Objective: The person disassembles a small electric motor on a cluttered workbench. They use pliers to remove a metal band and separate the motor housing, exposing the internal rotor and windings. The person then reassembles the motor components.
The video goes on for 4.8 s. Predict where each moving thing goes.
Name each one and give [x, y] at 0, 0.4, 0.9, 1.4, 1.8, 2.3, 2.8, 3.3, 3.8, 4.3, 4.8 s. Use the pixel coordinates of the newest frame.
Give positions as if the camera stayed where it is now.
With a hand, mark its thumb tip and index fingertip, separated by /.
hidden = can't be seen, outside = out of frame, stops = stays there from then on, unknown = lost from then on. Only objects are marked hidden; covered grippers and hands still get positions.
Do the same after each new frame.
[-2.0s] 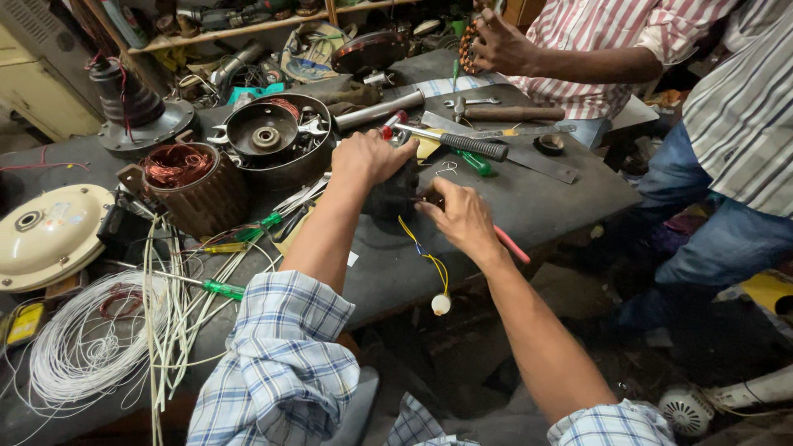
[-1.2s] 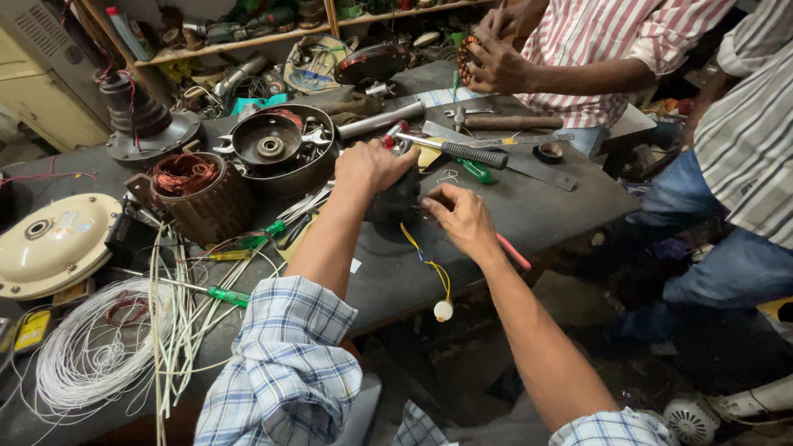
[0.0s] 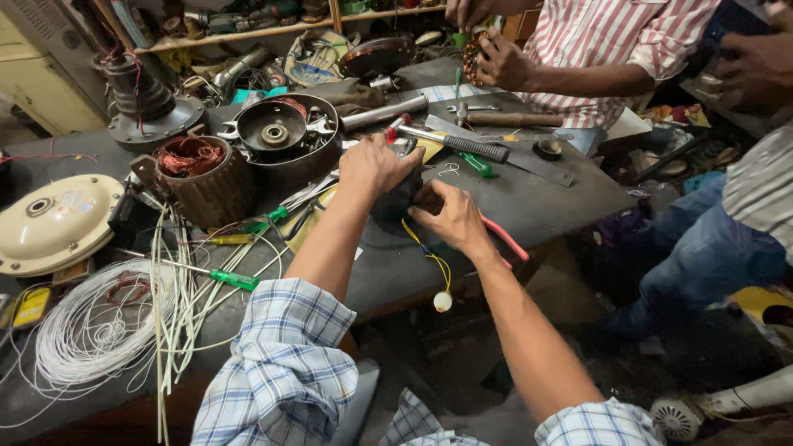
small black electric motor: [396, 196] [400, 199] [396, 198] [397, 189] [396, 194] [394, 189] [394, 183] stops
red-handled pliers: [496, 234] [496, 234] [496, 234] [496, 234] [496, 234] [481, 224] [466, 215] [485, 244] [452, 271] [423, 278] [432, 250]
left hand: [424, 150]/[379, 140] [424, 156]/[374, 134] [417, 169]/[369, 135] [412, 177]/[367, 137] [412, 196]/[365, 142] [426, 212]/[360, 152] [432, 205]/[366, 151] [432, 200]/[382, 149] [421, 189]/[404, 163] [419, 180]/[381, 147] [411, 192]/[402, 167]
right hand: [412, 211]/[422, 201] [430, 218]/[440, 204] [435, 203]/[438, 188] [415, 198]/[422, 188] [422, 213]/[429, 206] [448, 208]/[449, 193] [471, 243]/[479, 210] [496, 258]/[483, 241] [460, 289]/[442, 266] [445, 294]/[425, 272] [456, 272]/[438, 251]

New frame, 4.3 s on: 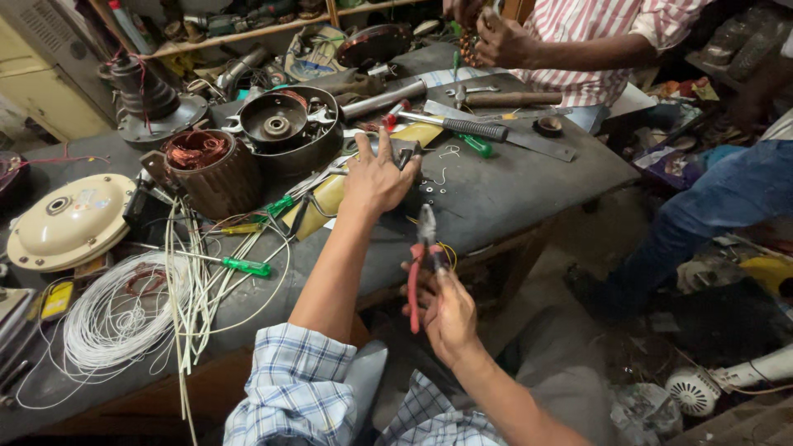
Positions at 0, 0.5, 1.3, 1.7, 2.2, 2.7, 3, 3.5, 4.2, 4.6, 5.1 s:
small black electric motor: [396, 161] [394, 163] [390, 163] [393, 168] [394, 168] [393, 170] [392, 171] [385, 184] stops
red-handled pliers: [425, 253] [432, 224] [452, 190] [461, 174] [466, 195] [443, 199] [480, 172] [473, 181] stops
left hand: [419, 160]/[380, 130] [411, 172]/[402, 149] [410, 170]/[375, 135] [412, 175]/[375, 138] [414, 179]/[376, 137] [413, 187]/[373, 139] [414, 192]/[370, 137] [352, 204]/[345, 138] [332, 188]/[347, 161] [334, 186]/[350, 160] [333, 183]/[303, 153]
right hand: [448, 269]/[428, 250] [458, 246]/[439, 227] [471, 205]/[449, 190] [471, 188]/[453, 175] [481, 203]/[461, 192] [464, 205]/[441, 198] [479, 200]/[485, 169] [388, 229]/[408, 142] [391, 224]/[410, 142] stops

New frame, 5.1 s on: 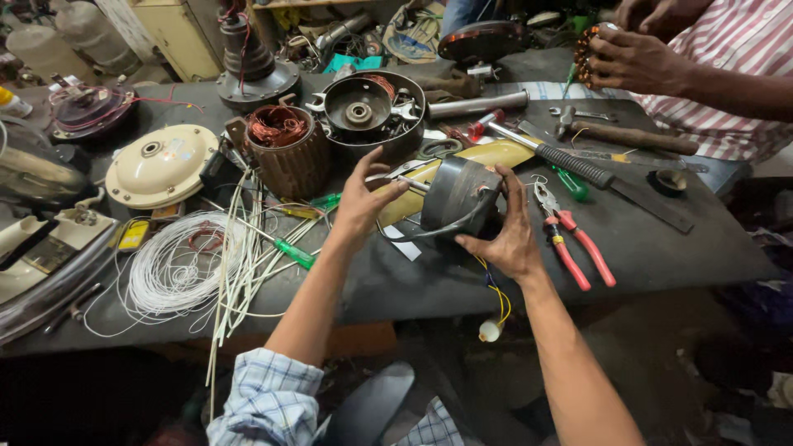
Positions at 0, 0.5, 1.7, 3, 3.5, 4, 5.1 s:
left hand: [406, 185]/[384, 145] [444, 160]/[455, 142] [401, 130]/[406, 107] [423, 152]/[435, 140] [408, 174]/[415, 154] [410, 173]/[411, 140] [443, 202]/[405, 163]
right hand: [454, 242]/[501, 165] [459, 245]/[502, 166] [464, 240]/[502, 161] [510, 211]/[527, 169] [457, 240]/[503, 164] [459, 240]/[506, 163] [564, 247]/[580, 234]

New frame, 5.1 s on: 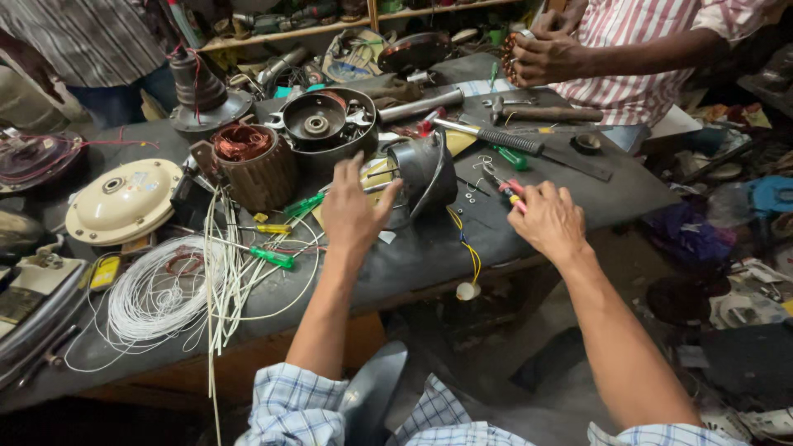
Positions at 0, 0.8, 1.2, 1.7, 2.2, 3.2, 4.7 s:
red-handled pliers: [511, 193] [440, 272] [426, 266] [410, 266] [388, 277] [437, 321] [590, 324]
long metal bolt: hidden [397, 225] [387, 229] [375, 234] [362, 238] [416, 262] [506, 178]
left hand: [403, 182]/[362, 153] [421, 173]/[452, 114] [424, 171]/[448, 116] [429, 169]/[451, 117] [430, 170]/[448, 115] [391, 277]/[416, 248] [416, 181]/[392, 140]
right hand: [517, 209]/[528, 195] [461, 309]/[434, 278] [430, 302]/[420, 273] [408, 295]/[396, 288] [397, 313]/[383, 305] [474, 371]/[420, 337] [605, 354]/[597, 353]

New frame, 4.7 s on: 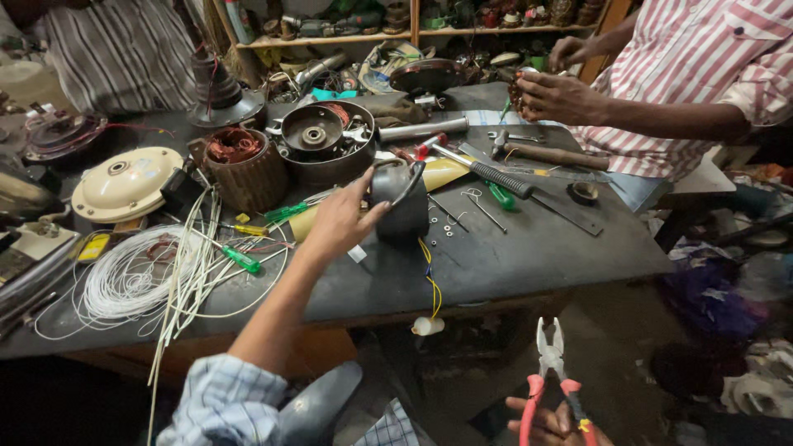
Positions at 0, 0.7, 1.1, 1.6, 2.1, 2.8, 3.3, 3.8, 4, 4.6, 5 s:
small black electric motor: [399, 202] [400, 225] [400, 224] [398, 225] [399, 223] [407, 223] [379, 203] [379, 203] [379, 203] [379, 203] [404, 205]
red-handled pliers: [553, 384] [394, 330] [366, 300] [367, 302] [346, 296] [321, 306] [303, 314] [310, 315] [352, 337] [515, 392] [525, 387]
long metal bolt: hidden [358, 233] [354, 235] [352, 240] [351, 246] [313, 252] [285, 257] [278, 258] [297, 240] [388, 235] [447, 232]
left hand: [387, 208]/[370, 163] [389, 227]/[384, 183] [396, 231]/[399, 181] [403, 238]/[402, 186] [402, 239]/[405, 186] [407, 242]/[409, 187] [372, 220]/[363, 153] [261, 262]/[277, 231] [274, 247]/[292, 214] [451, 195]/[468, 158] [441, 199]/[416, 140]
right hand: [565, 420]/[557, 417] [409, 385]/[384, 332] [373, 339]/[363, 302] [356, 339]/[351, 314] [350, 338]/[350, 317] [274, 381]/[274, 343] [302, 354]/[294, 336] [320, 354]/[306, 320] [362, 373]/[346, 342] outside/[508, 412] outside/[517, 409]

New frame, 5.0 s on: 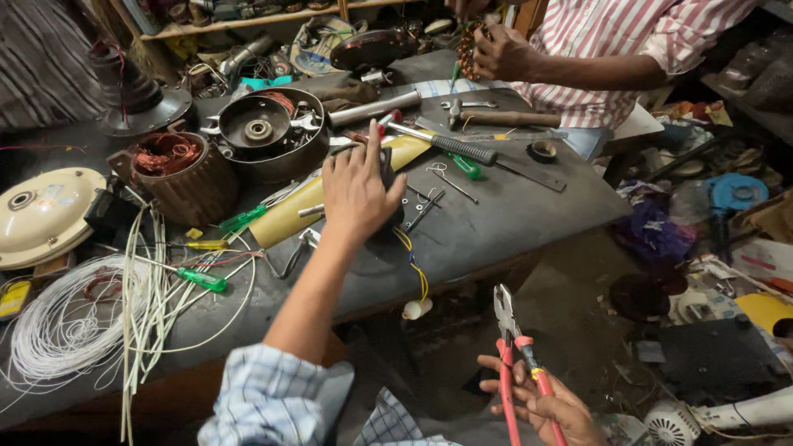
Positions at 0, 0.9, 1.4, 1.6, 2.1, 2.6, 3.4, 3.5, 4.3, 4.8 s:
small black electric motor: [369, 192] [372, 230] [345, 181] [349, 175] [353, 173] [334, 200] [326, 201] [328, 200] [335, 203] [339, 205]
red-handled pliers: [514, 347] [511, 335] [515, 349] [514, 349] [516, 355] [500, 364] [362, 297] [363, 291] [358, 296] [336, 313]
left hand: [406, 179]/[370, 120] [418, 251]/[388, 192] [371, 223]/[325, 149] [362, 214]/[319, 133] [359, 204]/[303, 132] [331, 198]/[279, 175] [311, 192]/[301, 184] [313, 192]/[302, 181] [322, 197]/[313, 174] [325, 200]/[308, 172]
right hand: [535, 408]/[510, 369] [535, 394]/[503, 343] [538, 412]/[507, 359] [539, 412]/[507, 362] [540, 418]/[508, 364] [527, 433]/[487, 375] [379, 330]/[363, 319] [377, 330]/[360, 316] [354, 350]/[335, 332] [347, 354]/[337, 338]

